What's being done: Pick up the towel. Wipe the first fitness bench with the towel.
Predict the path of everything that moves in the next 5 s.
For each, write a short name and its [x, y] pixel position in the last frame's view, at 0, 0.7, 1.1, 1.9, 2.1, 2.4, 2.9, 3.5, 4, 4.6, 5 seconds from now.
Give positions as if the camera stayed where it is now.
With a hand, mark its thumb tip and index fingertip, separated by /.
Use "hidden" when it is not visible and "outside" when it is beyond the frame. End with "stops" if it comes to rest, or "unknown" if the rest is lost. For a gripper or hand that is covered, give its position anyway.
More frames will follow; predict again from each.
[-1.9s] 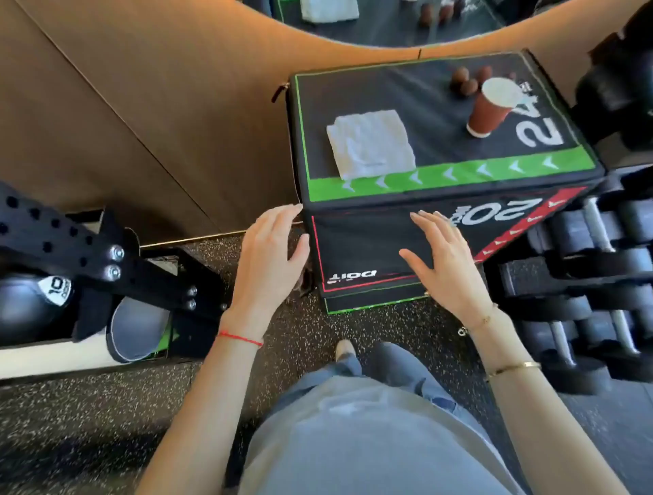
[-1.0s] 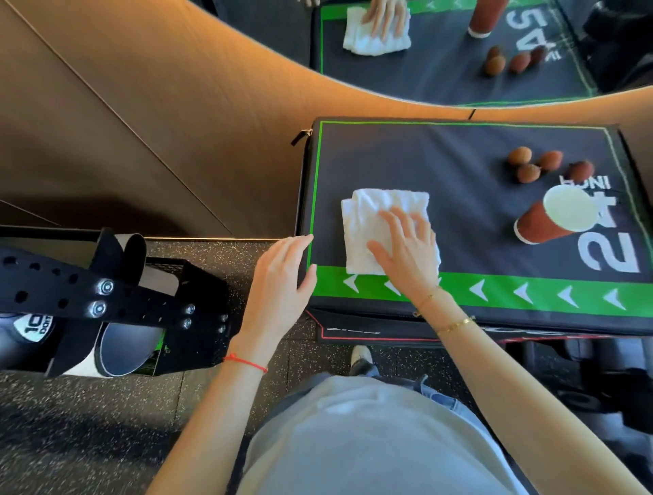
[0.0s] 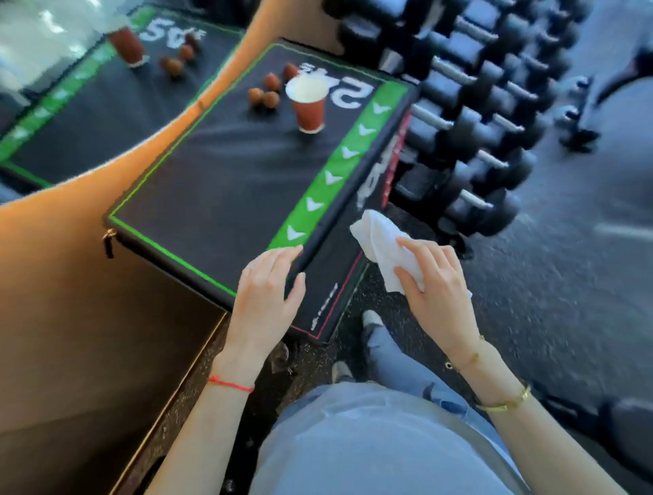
white towel: [390, 251] outside outside outside outside outside outside outside outside outside [651, 427]
left hand: [299, 276]/[298, 250] [644, 469]/[652, 438] outside outside outside [649, 446]/[652, 430] [629, 437]/[625, 416] [625, 433]/[624, 416] [625, 434]/[624, 416] stops
right hand: [401, 268]/[402, 242] outside outside outside outside outside outside outside outside outside outside

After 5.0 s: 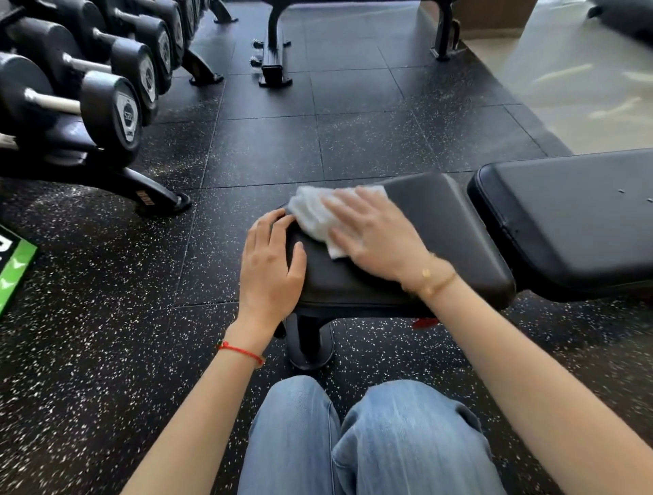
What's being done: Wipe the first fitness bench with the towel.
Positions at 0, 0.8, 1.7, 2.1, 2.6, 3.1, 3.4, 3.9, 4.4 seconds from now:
white towel: [326, 214] [388, 187] [378, 301] [385, 294] [402, 217] [386, 198] [393, 244] [528, 232] [566, 232]
left hand: [298, 242]/[292, 217] [294, 245]/[289, 215] [289, 236]/[290, 225] [288, 237]/[290, 228] [302, 236]/[294, 227] [307, 241]/[297, 218] [310, 244]/[297, 220] [475, 238]/[459, 208] [484, 239]/[464, 210]
right hand: [333, 227]/[333, 206] [392, 197]/[396, 177] [393, 314]/[381, 277] [392, 308]/[388, 269] [408, 223]/[413, 208] [388, 205]/[389, 181] [405, 253]/[394, 229] [547, 235]/[538, 211] [596, 240]/[560, 210]

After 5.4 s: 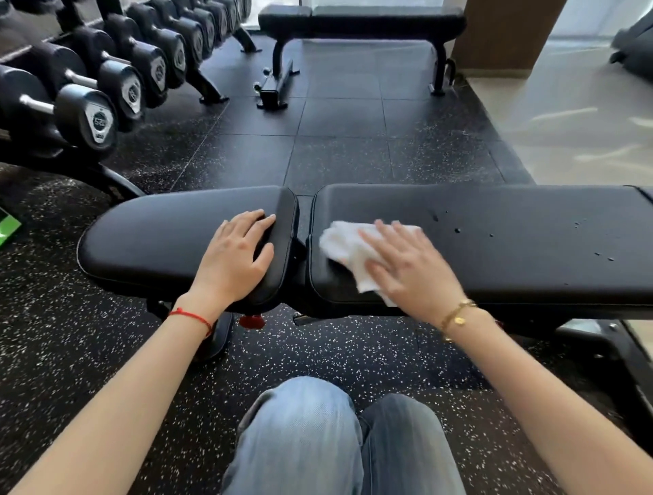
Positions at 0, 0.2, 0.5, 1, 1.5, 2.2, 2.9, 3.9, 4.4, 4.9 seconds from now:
white towel: [359, 253] [392, 204] [358, 256] [332, 253] [372, 290] [367, 285] [409, 275] [460, 209] [440, 279] [418, 243]
left hand: [269, 244]/[270, 217] [269, 244]/[270, 218] [276, 239]/[269, 220] [276, 239]/[270, 219] [276, 237]/[269, 216] [276, 236]/[269, 217] [279, 236]/[271, 216] [354, 242]/[347, 221] stops
right hand: [373, 262]/[363, 234] [402, 209]/[403, 190] [371, 266]/[360, 239] [341, 263]/[331, 233] [381, 306]/[380, 267] [366, 302]/[378, 258] [413, 280]/[422, 247] [468, 212]/[470, 199] [443, 296]/[443, 260] [424, 250]/[431, 237]

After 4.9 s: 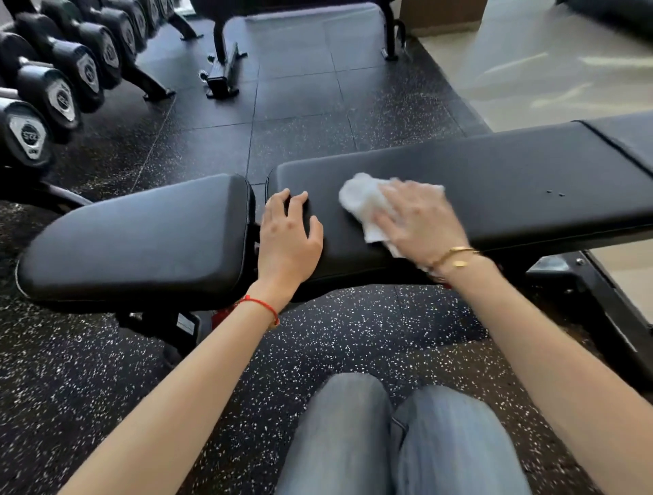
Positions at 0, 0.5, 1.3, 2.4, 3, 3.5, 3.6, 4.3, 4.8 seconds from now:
white towel: [375, 208] [482, 200] [438, 161] [506, 238] [455, 244] [472, 243] [531, 232] [577, 159] [538, 159]
left hand: [313, 218]/[302, 198] [354, 213]/[341, 189] [388, 210]/[368, 190] [386, 212]/[366, 190] [386, 210]/[368, 189] [385, 210]/[367, 188] [384, 210]/[367, 188] [441, 194]/[424, 170] [442, 195]/[426, 171]
right hand: [381, 214]/[389, 201] [486, 200]/[492, 176] [443, 161]/[440, 144] [511, 254]/[506, 214] [459, 262]/[462, 222] [481, 259]/[481, 220] [534, 251]/[538, 208] [595, 158]/[584, 157] [558, 163]/[541, 147]

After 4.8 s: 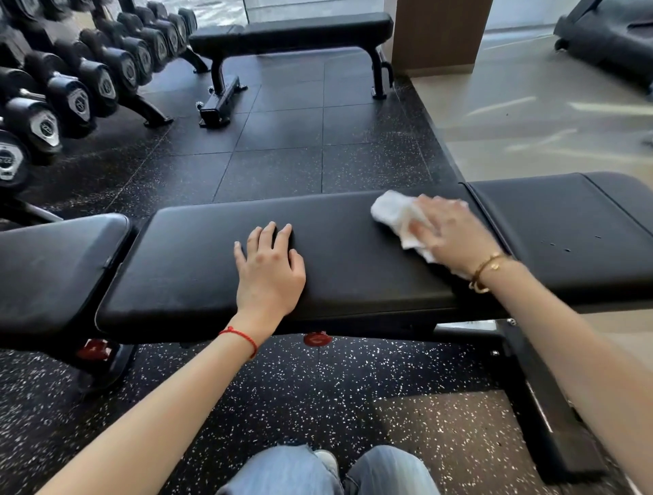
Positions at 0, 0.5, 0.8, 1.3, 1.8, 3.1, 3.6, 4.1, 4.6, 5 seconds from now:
white towel: [406, 219] [401, 289] [351, 304] [364, 299] [367, 237] [531, 261] [511, 233] [500, 230] [546, 296] [527, 293]
left hand: [291, 250]/[285, 225] [291, 251]/[285, 226] [290, 250]/[285, 225] [291, 250]/[284, 225] [293, 250]/[285, 224] [455, 243]/[431, 214] [457, 245]/[433, 216] [452, 242]/[433, 214] [453, 241]/[432, 216] [447, 241]/[433, 214]
right hand: [416, 227]/[415, 207] [407, 306]/[402, 264] [356, 324]/[355, 282] [362, 320]/[368, 279] [364, 243]/[375, 219] [545, 269]/[544, 243] [528, 240]/[512, 215] [518, 237]/[501, 215] [563, 316]/[554, 274] [537, 314]/[534, 270]

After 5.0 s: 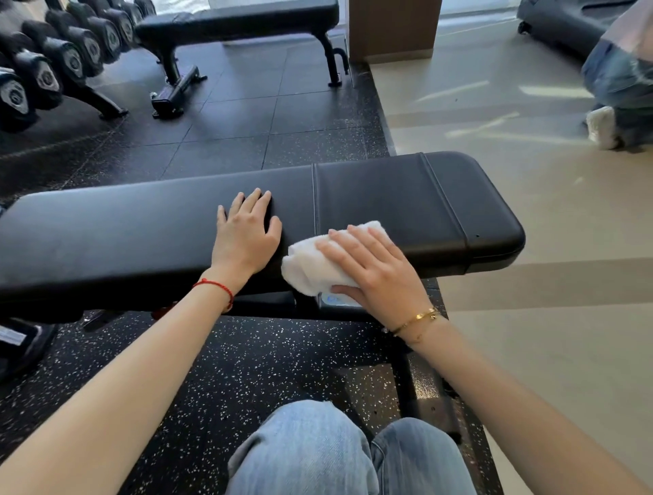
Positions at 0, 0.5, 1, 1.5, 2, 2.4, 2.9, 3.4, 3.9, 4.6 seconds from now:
white towel: [323, 262] [370, 205] [328, 179] [354, 173] [323, 261] [388, 256] [446, 240] [371, 194] outside outside
left hand: [271, 216]/[265, 191] [273, 216]/[265, 192] [273, 217]/[265, 194] [274, 218]/[266, 194] [272, 217]/[265, 195] [273, 219]/[266, 196] [272, 219]/[265, 197] [273, 218]/[264, 198] outside outside
right hand: [331, 281]/[331, 241] [375, 208]/[391, 198] [330, 181]/[335, 169] [356, 175]/[366, 173] [328, 283]/[321, 240] [386, 277]/[386, 236] [443, 239]/[447, 211] [373, 198]/[370, 183] outside outside

